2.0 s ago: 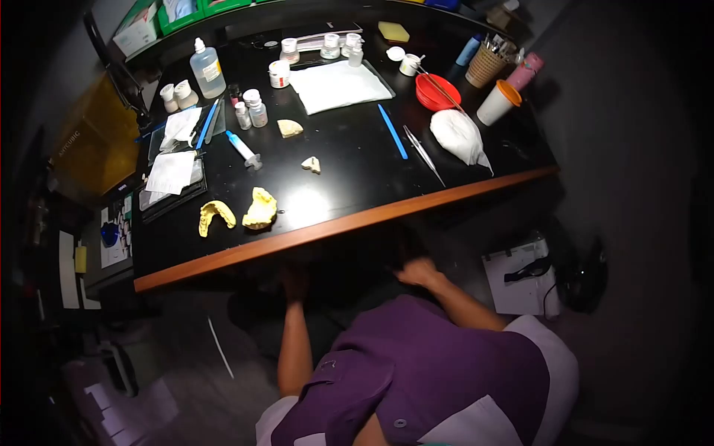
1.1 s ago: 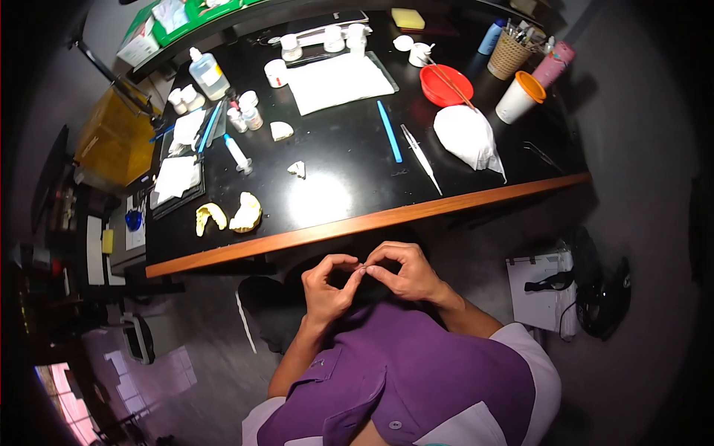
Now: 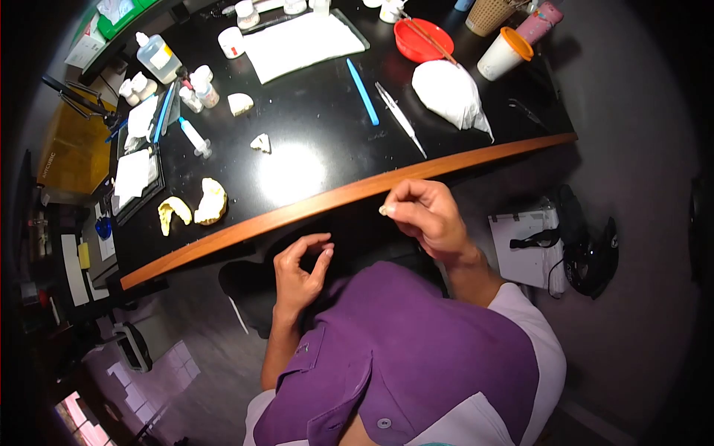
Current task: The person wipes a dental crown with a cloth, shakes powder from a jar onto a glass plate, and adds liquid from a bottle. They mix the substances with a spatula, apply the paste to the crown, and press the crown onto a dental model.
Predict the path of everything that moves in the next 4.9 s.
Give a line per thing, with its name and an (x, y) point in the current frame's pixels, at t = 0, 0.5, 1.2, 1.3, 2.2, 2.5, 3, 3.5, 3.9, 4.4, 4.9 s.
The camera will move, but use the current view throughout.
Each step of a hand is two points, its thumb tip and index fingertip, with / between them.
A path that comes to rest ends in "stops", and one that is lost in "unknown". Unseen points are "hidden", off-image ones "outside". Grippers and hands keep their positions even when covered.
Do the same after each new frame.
small dental crown: (384, 210) (442, 35) hidden hidden hidden hidden hidden (402, 7) (330, 46) (323, 54) (317, 61)
white wiping tissue: (142, 118) (142, 118) (142, 118) (142, 118) (143, 119) (147, 120) (124, 119) (325, 68) (320, 66) (333, 78) (330, 83)
left hand: (328, 249)/(326, 236) (284, 273)/(276, 262) (276, 277)/(266, 268) (275, 278)/(267, 269) (125, 127)/(115, 128) (125, 126)/(119, 132) (110, 120)/(114, 121) (291, 57)/(286, 64) (286, 52)/(308, 38) (319, 62)/(321, 57) (320, 64)/(323, 57)
right hand: (387, 207)/(387, 212) (442, 32)/(444, 28) (438, 37)/(437, 37) (440, 37)/(440, 37) (446, 20)/(453, 30) (438, 20)/(441, 30) (443, 21)/(445, 31) (405, 3)/(406, 9) (334, 48)/(338, 43) (337, 54)/(331, 49) (336, 60)/(330, 54)

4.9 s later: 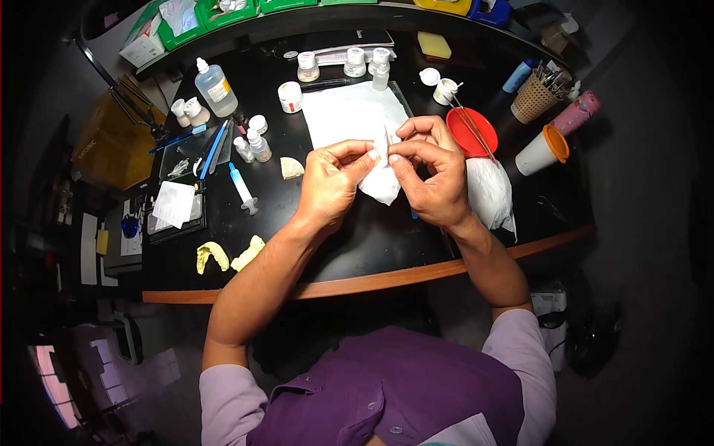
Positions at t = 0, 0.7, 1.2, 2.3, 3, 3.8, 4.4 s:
small dental crown: (374, 154) (374, 153) (377, 155) (386, 161) (387, 164) (388, 158) (376, 151)
white wiping tissue: (382, 175) (381, 177) (386, 181) (390, 180) (388, 192) (394, 195) (401, 170)
left hand: (377, 159)/(379, 149) (377, 156)/(382, 153) (379, 157)/(384, 156) (383, 161)/(382, 155) (388, 168)/(391, 162) (385, 162)/(388, 155) (375, 155)/(377, 150)
right hand: (393, 162)/(389, 155) (388, 166)/(387, 154) (389, 166)/(389, 157) (392, 158)/(398, 152) (398, 164)/(403, 157) (389, 163)/(397, 155) (394, 157)/(394, 144)

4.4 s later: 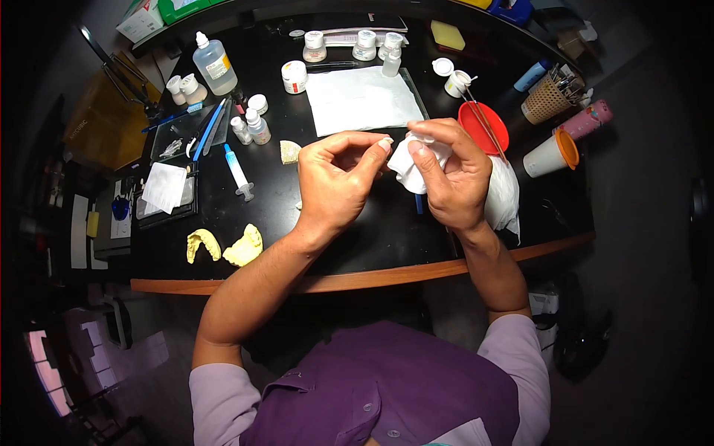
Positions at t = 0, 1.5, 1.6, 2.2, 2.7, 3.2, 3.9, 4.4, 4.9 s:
small dental crown: (388, 140) (403, 156) (402, 157) (390, 146) (395, 153) (392, 149) (397, 154) (387, 147) (394, 152)
white wiping tissue: (413, 163) (430, 169) (432, 177) (415, 163) (414, 174) (412, 170) (412, 153) (417, 162) (422, 157)
left hand: (387, 145)/(389, 140) (400, 163)/(399, 154) (401, 163)/(399, 155) (385, 148)/(388, 146) (389, 153)/(392, 154) (387, 151)/(390, 149) (394, 154)/(393, 156) (386, 148)/(387, 147) (392, 157)/(395, 148)
right hand: (408, 149)/(410, 135) (403, 160)/(413, 157) (402, 161)/(409, 158) (408, 151)/(416, 149) (402, 158)/(410, 154) (399, 153)/(405, 153) (404, 142)/(402, 129) (394, 154)/(394, 148) (399, 151)/(403, 146)

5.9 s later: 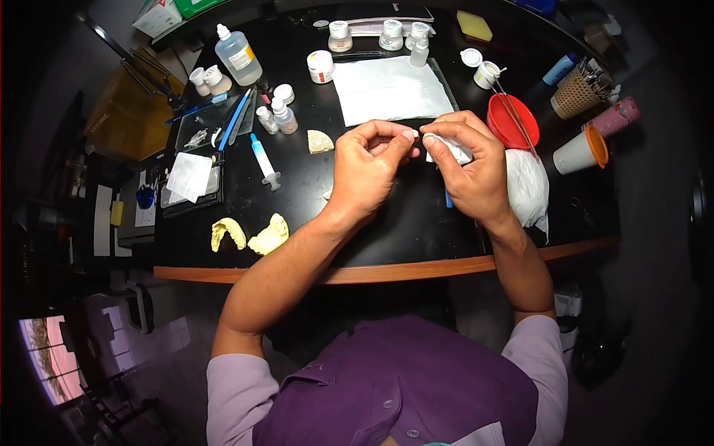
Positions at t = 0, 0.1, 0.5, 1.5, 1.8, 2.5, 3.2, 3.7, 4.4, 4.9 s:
small dental crown: (412, 134) (412, 133) (423, 142) (421, 140) (422, 149) (434, 145) (428, 142) stops
white wiping tissue: (450, 149) (451, 149) (453, 151) (459, 153) (453, 158) (455, 153) (458, 156) (460, 161) (465, 155) (464, 155)
left hand: (411, 135)/(411, 133) (410, 134)/(410, 133) (420, 143)/(424, 137) (418, 144)/(417, 141) (419, 148)/(418, 144) (426, 151)/(429, 135) (425, 146)/(428, 132) (426, 148)/(429, 136) (417, 136)/(421, 128) (427, 150)/(426, 130)
right hand: (429, 141)/(428, 132) (427, 142)/(428, 134) (428, 141)/(432, 137) (436, 142)/(438, 139) (427, 152)/(431, 147) (435, 141)/(437, 134) (433, 151)/(439, 144) (436, 150)/(438, 141) (444, 146)/(444, 137) (440, 144)/(440, 138)

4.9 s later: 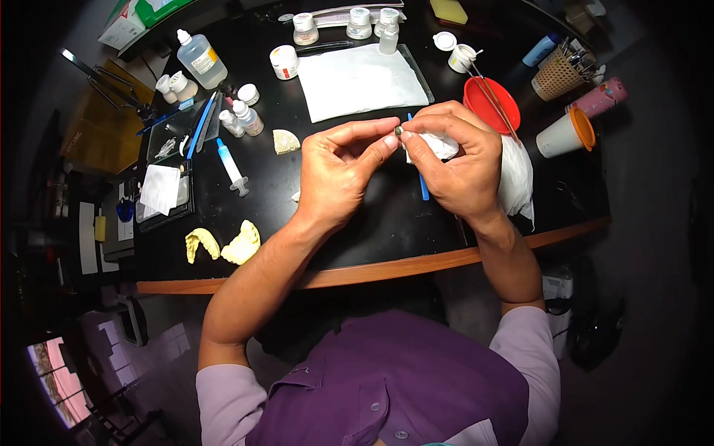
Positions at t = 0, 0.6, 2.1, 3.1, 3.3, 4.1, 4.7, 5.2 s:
small dental crown: (398, 130) (398, 132) (396, 137) hidden hidden (198, 281) hidden hidden
white wiping tissue: (436, 146) (434, 147) (430, 145) (400, 161) (347, 200) (252, 230) (327, 104) hidden
solid yellow dental model: (242, 243) (242, 243) (242, 243) (242, 243) (242, 243) (244, 243) (238, 42) outside
left hand: (396, 143)/(394, 121) (394, 139)/(391, 127) (391, 138)/(389, 137) (435, 267)/(444, 259) (422, 321)/(433, 316) (196, 287)/(191, 278) (181, 268)/(176, 261) (179, 258)/(175, 251)
right hand: (408, 136)/(408, 129) (407, 139)/(407, 132) (406, 137)/(406, 126) (372, 163)/(366, 155) (320, 208)/(314, 201) (261, 253)/(249, 250) (326, 115)/(305, 101) outside

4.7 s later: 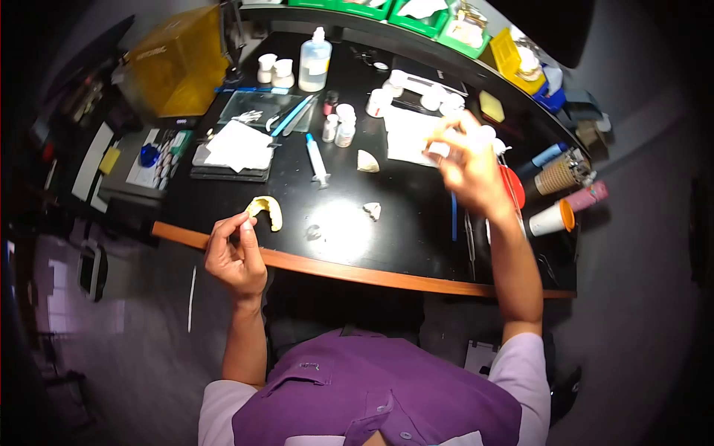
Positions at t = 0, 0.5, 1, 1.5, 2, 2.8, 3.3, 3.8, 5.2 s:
white wiping tissue: (438, 149) hidden hidden hidden hidden hidden (486, 217) (443, 278) (320, 258)
solid yellow dental model: (381, 74) outside hidden hidden hidden hidden hidden hidden hidden
horseshoe-shaped yellow dental model: (267, 209) (267, 209) (267, 209) (262, 206) (400, 34) hidden hidden hidden hidden
left hand: (244, 222)/(245, 212) (247, 212)/(248, 203) (243, 209)/(242, 203) (236, 219)/(236, 214) (243, 218)/(243, 216) (246, 210)/(243, 200) (267, 213)/(267, 208) (269, 212)/(269, 207) (226, 259)/(224, 254)
right hand: (432, 156)/(428, 141) (432, 6)/outside (406, 15)/(405, 8) (265, 215)/(289, 205) (409, 39)/(417, 44) outside (494, 209)/(484, 215) (429, 261)/(431, 256) (307, 247)/(301, 242)

